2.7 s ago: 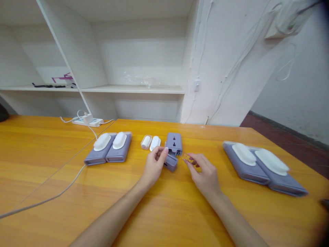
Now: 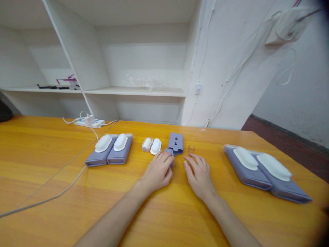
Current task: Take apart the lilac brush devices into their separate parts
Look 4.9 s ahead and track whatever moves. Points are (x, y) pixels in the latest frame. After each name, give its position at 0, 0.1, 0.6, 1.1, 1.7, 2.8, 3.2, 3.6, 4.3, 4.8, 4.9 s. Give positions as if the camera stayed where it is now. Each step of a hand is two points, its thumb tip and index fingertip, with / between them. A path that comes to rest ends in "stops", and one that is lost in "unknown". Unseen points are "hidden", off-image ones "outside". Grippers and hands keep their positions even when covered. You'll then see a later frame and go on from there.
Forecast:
left hand: (169, 168)/(177, 160) (168, 168)/(177, 159) (152, 150)/(154, 142) (159, 150)/(155, 157) (159, 152)/(156, 160) (160, 153)/(157, 161) (160, 153)/(157, 161) (160, 153)/(157, 161) (170, 162)/(169, 150) (168, 160)/(166, 150) (167, 160)/(166, 150)
right hand: (186, 164)/(184, 158) (186, 164)/(184, 158) (188, 163)/(186, 156) (189, 162)/(189, 153) (189, 162)/(188, 154) (188, 162)/(188, 154) (188, 162)/(188, 154) (188, 162)/(187, 154) (181, 154)/(176, 145) (179, 143)/(174, 140) (184, 140)/(179, 135)

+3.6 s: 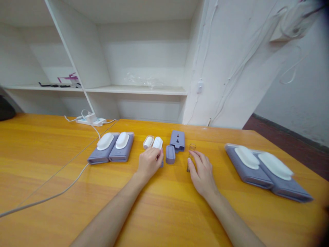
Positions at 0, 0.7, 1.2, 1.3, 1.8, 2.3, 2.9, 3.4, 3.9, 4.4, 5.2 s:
lilac outer housing with keyholes: (178, 140) (177, 139) (177, 137) (177, 136) (203, 139) (206, 142) (210, 144) (214, 145) stops
small lilac oval holder: (171, 154) (170, 153) (167, 150) (167, 151) (167, 150) (166, 149) (165, 147) (163, 145) stops
white oval cap: (157, 143) (157, 143) (157, 143) (157, 143) (157, 143) (157, 143) (157, 143) (155, 141) (155, 140) (155, 139) (156, 134)
white brush head with clear rim: (148, 142) (148, 142) (148, 142) (148, 142) (148, 142) (148, 142) (147, 141) (146, 140) (143, 137) (142, 137) (143, 134)
left hand: (161, 151)/(158, 159) (171, 160)/(170, 149) (169, 158)/(168, 149) (169, 158)/(167, 149) (169, 158)/(167, 149) (168, 157)/(169, 152) (166, 155)/(166, 145) (164, 151)/(164, 142) (156, 144)/(155, 138) (153, 145)/(154, 138) (157, 143)/(160, 138)
right hand: (190, 160)/(189, 152) (182, 153)/(177, 143) (180, 142)/(175, 138) (185, 138)/(180, 134) (213, 144)/(208, 139) (209, 152)/(204, 145) (206, 152)/(207, 147) (189, 160)/(187, 154) (190, 159)/(188, 153) (190, 158)/(189, 153) (193, 158)/(190, 150)

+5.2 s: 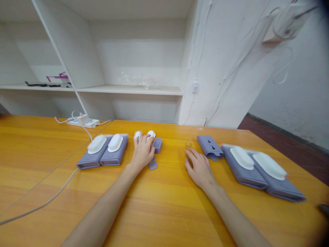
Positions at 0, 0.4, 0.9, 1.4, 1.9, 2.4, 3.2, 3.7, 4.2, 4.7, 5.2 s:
metal coil spring: (188, 152) (188, 152) (188, 152) (188, 152) (188, 152) (188, 152) (193, 151) (170, 151) (171, 151) (145, 138) (150, 145)
left hand: (152, 146)/(155, 139) (157, 152)/(160, 148) (157, 151)/(161, 144) (153, 148)/(155, 139) (152, 149)/(153, 140) (151, 147)/(149, 138) (151, 145)/(150, 138) (175, 160)/(169, 159) (169, 158)/(169, 155) (148, 145)/(146, 142) (154, 150)/(154, 142)
right hand: (189, 160)/(186, 152) (200, 154)/(203, 150) (198, 153)/(202, 147) (194, 157)/(193, 150) (185, 164)/(183, 160) (186, 163)/(183, 159) (187, 161)/(189, 158) (180, 170)/(175, 170) (181, 172)/(175, 167) (182, 170)/(176, 165) (182, 170)/(175, 165)

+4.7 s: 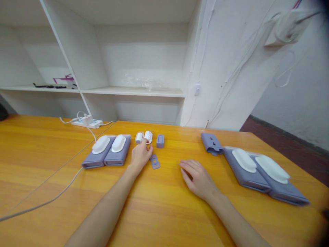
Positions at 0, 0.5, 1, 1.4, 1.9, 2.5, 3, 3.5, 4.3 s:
metal coil spring: (148, 139) (152, 146) (154, 139) stops
left hand: (150, 146)/(148, 143) (156, 152)/(156, 143) (154, 149)/(154, 144) (153, 148)/(153, 140) (152, 147)/(151, 142) (151, 147)/(150, 140) (143, 145)/(140, 139) (140, 145)/(139, 141) (140, 144)/(140, 140)

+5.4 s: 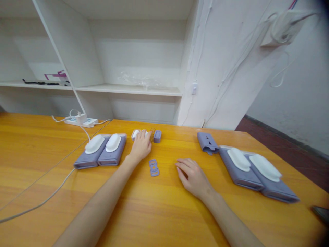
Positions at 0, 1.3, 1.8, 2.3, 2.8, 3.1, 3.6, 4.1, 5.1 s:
flat lilac slotted plate: (154, 168) (154, 168) (154, 168) (159, 163) (165, 145) (165, 139) (162, 136) stops
left hand: (150, 142)/(152, 133) (156, 142)/(161, 136) (162, 160)/(157, 154) (160, 172)/(163, 169) (170, 151)/(168, 152) (172, 148)/(169, 144) (169, 146)/(164, 141) (151, 136)/(153, 130) (145, 135)/(141, 134)

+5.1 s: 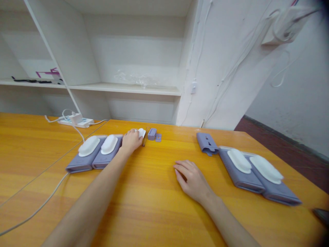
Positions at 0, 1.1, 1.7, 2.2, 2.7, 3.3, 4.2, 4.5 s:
lilac outer housing with keyholes: (207, 143) (207, 143) (205, 141) (192, 137) (186, 134) stops
small lilac oval holder: (152, 134) (154, 134) (157, 134) (166, 133) (172, 134) stops
metal coil spring: (145, 137) (150, 132) (154, 130) (161, 130) (168, 132) (166, 135) stops
flat lilac slotted plate: (158, 138) (158, 138) (163, 138) (172, 138) (178, 139) stops
white oval cap: (141, 133) (145, 132) (148, 131) (156, 130) (164, 131) (162, 133) stops
white brush head with clear rim: hidden (135, 132) (143, 131) (149, 130) (154, 130) (153, 130) stops
left hand: (142, 136)/(139, 135) (157, 142)/(151, 129) (158, 141)/(154, 130) (167, 139)/(163, 131) (173, 141)/(168, 131) (158, 138)/(159, 132) (158, 137)/(164, 133) (160, 138)/(163, 132)
right hand: (179, 171)/(173, 168) (188, 163)/(184, 157) (200, 149)/(204, 142) (188, 145)/(190, 137) (182, 145)/(184, 136) (179, 146)/(179, 142) (183, 144)/(186, 136) (182, 145)/(185, 135)

